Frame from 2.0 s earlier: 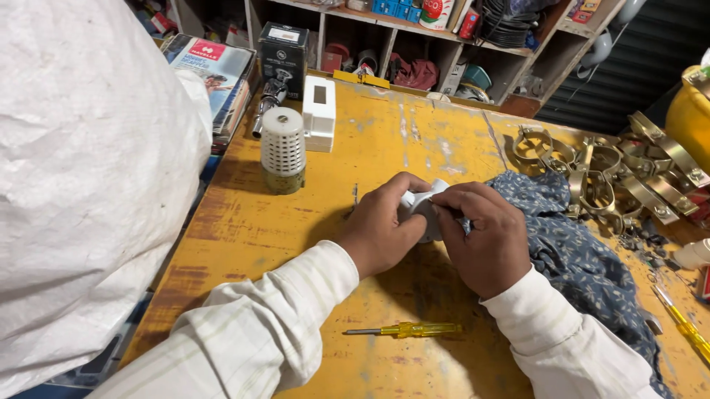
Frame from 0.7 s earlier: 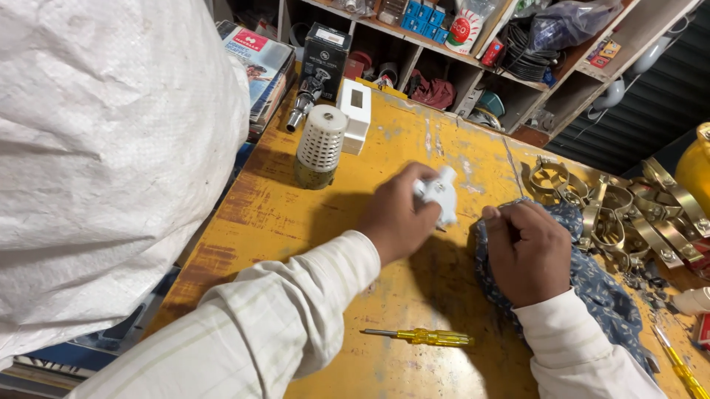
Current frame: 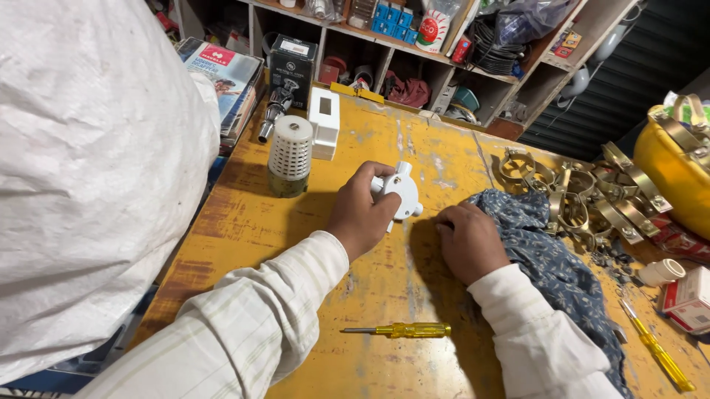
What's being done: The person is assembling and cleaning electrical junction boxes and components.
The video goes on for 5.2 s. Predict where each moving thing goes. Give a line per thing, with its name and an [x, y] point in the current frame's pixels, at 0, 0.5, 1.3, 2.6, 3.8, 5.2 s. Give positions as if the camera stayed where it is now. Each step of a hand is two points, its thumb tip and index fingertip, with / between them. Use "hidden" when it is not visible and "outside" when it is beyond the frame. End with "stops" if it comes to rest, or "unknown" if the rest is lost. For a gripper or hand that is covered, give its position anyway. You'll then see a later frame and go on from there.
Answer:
white round junction box: [397, 196] [406, 202] [407, 204] [389, 181] [404, 187] [406, 190]
yellow tester screwdriver: [397, 330] [397, 330] [397, 330] [397, 330] [442, 221] [441, 224]
small metal screw: [425, 220] [432, 218] [418, 223] [397, 201] hidden hidden
left hand: [396, 196]/[393, 176] [401, 200]/[401, 183] [404, 206]/[402, 187] [387, 187]/[383, 164] [399, 200]/[400, 172] [401, 203]/[403, 177]
right hand: [441, 227]/[439, 222] [437, 221]/[439, 214] [425, 231]/[421, 223] [405, 283]/[418, 271] [438, 228]/[449, 213] [440, 221]/[443, 226]

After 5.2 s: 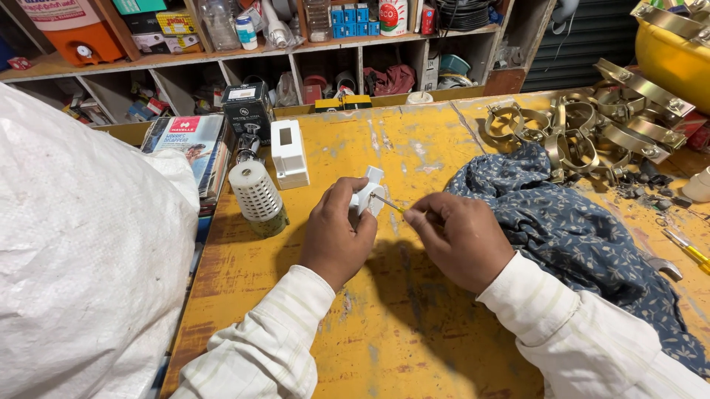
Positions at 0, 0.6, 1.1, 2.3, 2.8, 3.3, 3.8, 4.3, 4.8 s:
right hand: [411, 217]/[420, 220] [412, 216]/[426, 228] [411, 215]/[425, 222] [411, 214]/[422, 228] [407, 231]/[419, 221] [407, 224]/[417, 221] [404, 228]/[422, 216] [411, 220]/[421, 222] [406, 226]/[419, 219]

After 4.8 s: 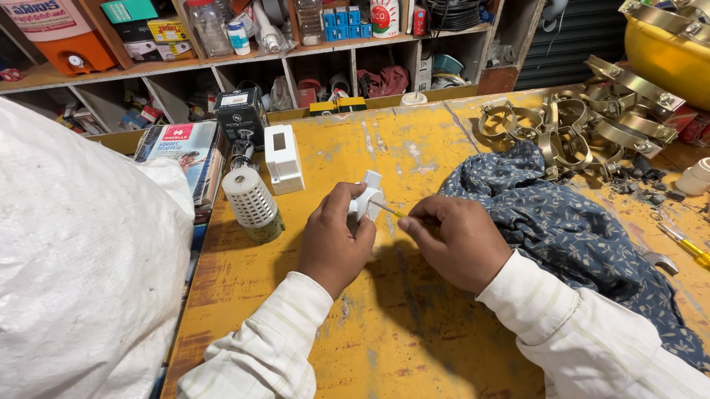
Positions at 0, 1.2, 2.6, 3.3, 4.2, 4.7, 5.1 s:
yellow tester screwdriver: [417, 223] [418, 225] [419, 234] stops
right hand: [400, 228]/[413, 221] [398, 230]/[416, 213] [405, 241]/[416, 229] [406, 236]/[413, 236] [407, 240]/[417, 237] [406, 249]/[415, 232] [408, 249]/[415, 232]

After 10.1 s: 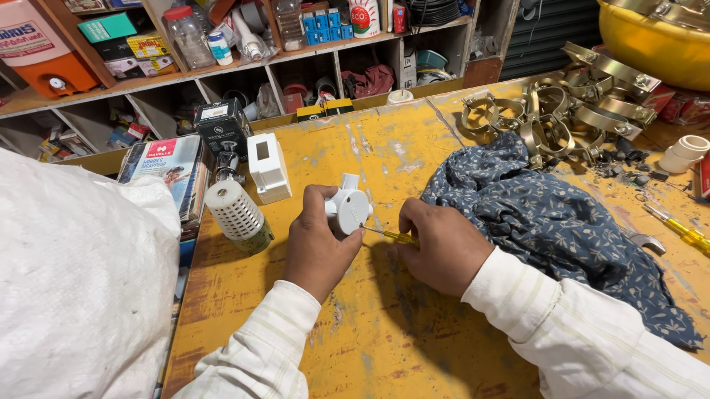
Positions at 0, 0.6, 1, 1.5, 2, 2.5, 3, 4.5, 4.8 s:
yellow tester screwdriver: [410, 239] [411, 239] [411, 240] [412, 238] [412, 239] [412, 239] [411, 238] [403, 222] [407, 220]
left hand: [363, 228]/[333, 194] [362, 228]/[334, 195] [361, 228]/[334, 194] [362, 228]/[335, 194] [361, 229]/[334, 194] [362, 228]/[334, 195] [362, 229]/[334, 193] [360, 209]/[343, 196] [362, 211]/[344, 199]
right hand: [395, 251]/[410, 228] [397, 252]/[407, 225] [395, 249]/[404, 223] [396, 239]/[412, 238] [394, 251]/[407, 228] [399, 250]/[402, 229] [398, 248]/[403, 229] [398, 230]/[391, 214] [401, 224]/[393, 217]

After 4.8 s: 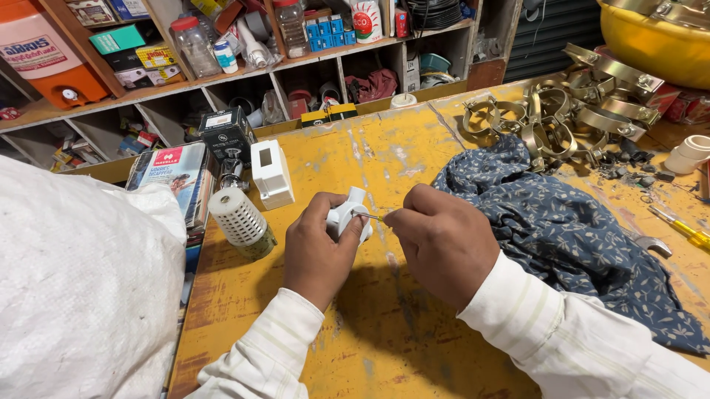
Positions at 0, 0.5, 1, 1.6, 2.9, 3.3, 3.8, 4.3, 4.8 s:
yellow tester screwdriver: [406, 225] [406, 228] [404, 244] [402, 246] [400, 234] [397, 236] [397, 234] [397, 231] hidden
left hand: [362, 216]/[344, 204] [361, 217]/[345, 202] [350, 213]/[329, 203] [352, 214]/[332, 201] [356, 214]/[337, 205] [358, 213]/[340, 206] [360, 219]/[342, 205] [360, 221]/[343, 202] [351, 223]/[331, 206]
right hand: [401, 229]/[392, 222] [391, 236]/[395, 222] [392, 255]/[388, 240] [394, 254]/[387, 240] [387, 241]/[385, 225] [385, 244]/[384, 227] [388, 241]/[388, 228] [391, 239]/[392, 228] [402, 223]/[399, 218]

